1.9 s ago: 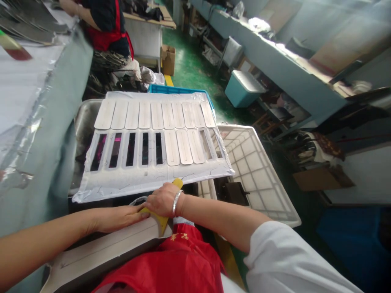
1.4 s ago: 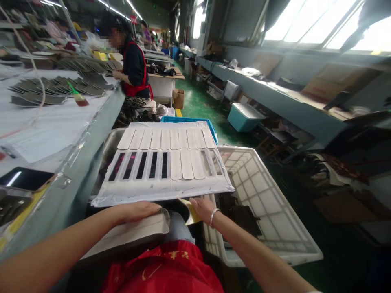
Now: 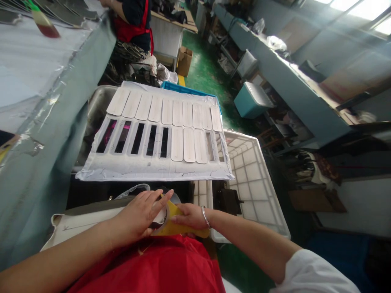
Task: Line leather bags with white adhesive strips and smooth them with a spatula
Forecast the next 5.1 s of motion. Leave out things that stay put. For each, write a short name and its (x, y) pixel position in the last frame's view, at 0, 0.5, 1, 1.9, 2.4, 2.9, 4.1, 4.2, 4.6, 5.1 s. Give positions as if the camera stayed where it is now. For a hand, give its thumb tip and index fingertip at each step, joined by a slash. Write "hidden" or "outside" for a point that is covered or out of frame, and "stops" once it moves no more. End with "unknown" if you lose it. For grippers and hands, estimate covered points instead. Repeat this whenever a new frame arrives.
yellow plastic spatula: (175, 223) (168, 223) (160, 225) (177, 187) (161, 170) (168, 175) (52, 204) (62, 198) (70, 200) (72, 195)
olive leather bag with white bottom: (98, 224) (93, 225) (86, 226) (95, 226) (100, 226) (105, 226) (98, 219) (105, 218) (114, 218) (109, 218)
left hand: (150, 225)/(171, 193) (144, 223)/(165, 193) (129, 225)/(146, 195) (154, 227)/(161, 202) unknown
right hand: (170, 220)/(172, 222) (164, 218)/(167, 219) (158, 216)/(160, 216) (160, 188)/(160, 186) (162, 167)/(166, 168) (157, 174)/(159, 178) (6, 221)/(40, 205) (12, 221)/(40, 208) (7, 228)/(43, 212) (4, 232)/(49, 212)

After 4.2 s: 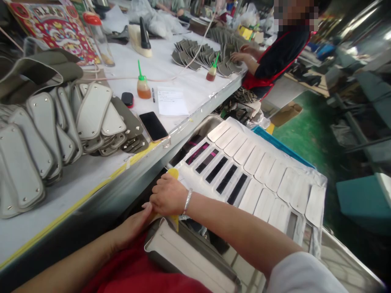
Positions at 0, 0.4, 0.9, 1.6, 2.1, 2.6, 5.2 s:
yellow plastic spatula: (171, 208) (175, 213) (178, 212) (182, 243) (214, 286) outside (136, 287)
olive leather bag with white bottom: (189, 260) (191, 264) (192, 265) (187, 265) (181, 273) (182, 286) (196, 276)
left hand: (150, 204)/(159, 212) (153, 215)/(161, 227) (157, 220)/(165, 227) (174, 228)/(180, 221) (145, 215)/(156, 212) (143, 223)/(166, 220) (194, 245)/(194, 211)
right hand: (147, 206)/(156, 203) (144, 211)/(156, 207) (144, 216)/(159, 210) (170, 211)/(177, 216) (211, 255)/(217, 265) outside (147, 269)/(140, 277)

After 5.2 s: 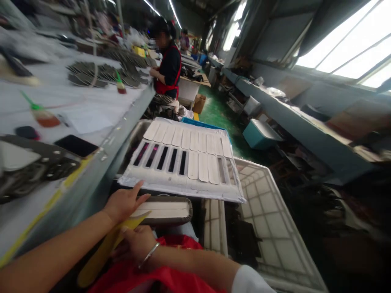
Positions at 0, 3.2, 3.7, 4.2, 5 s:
yellow plastic spatula: (113, 240) (1, 223) stops
olive leather bag with white bottom: (159, 212) (149, 188) (132, 204) (146, 208) (126, 207)
olive leather base panel with metal studs: hidden (158, 207) (173, 204) (186, 200) (166, 211)
left hand: (148, 195)/(144, 181) (122, 200)/(115, 212) (128, 193)/(132, 197) (128, 193)/(134, 196) (97, 195)/(113, 189)
right hand: (121, 232)/(118, 241) (183, 203)/(187, 210) unknown

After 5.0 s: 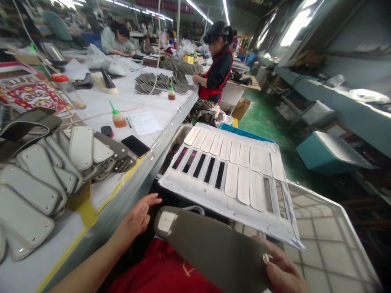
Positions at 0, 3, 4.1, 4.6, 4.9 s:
olive leather bag with white bottom: (171, 223) (223, 217) (208, 218) (204, 215) (201, 212)
olive leather base panel with metal studs: (220, 254) (197, 231) (191, 233) (189, 229) (189, 228)
left hand: (151, 205)/(161, 199) (215, 248)/(222, 224) (226, 252)/(230, 233) (223, 251)/(229, 231) (230, 267)/(234, 241)
right hand: (264, 263)/(247, 254) (237, 243)/(239, 250) (236, 245)/(241, 251) (236, 244)/(239, 250) (236, 243)/(239, 247)

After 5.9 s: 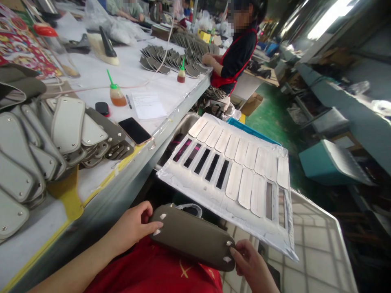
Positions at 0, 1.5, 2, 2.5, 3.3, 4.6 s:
olive leather bag with white bottom: (189, 211) (186, 210) (187, 210) (192, 211) (188, 210) (195, 217)
olive leather base panel with metal studs: (193, 238) (192, 237) (192, 237) (188, 236) (186, 234) (190, 238)
left hand: (161, 221)/(150, 220) (160, 213)/(150, 222) (159, 214)/(153, 214) (160, 215)/(163, 205) (157, 215)/(163, 206) (183, 250)/(189, 220)
right hand: (231, 246)/(237, 251) (229, 246)/(234, 251) (231, 246)/(237, 250) (162, 253)/(174, 211) (154, 246)/(168, 209) (189, 262)/(202, 225)

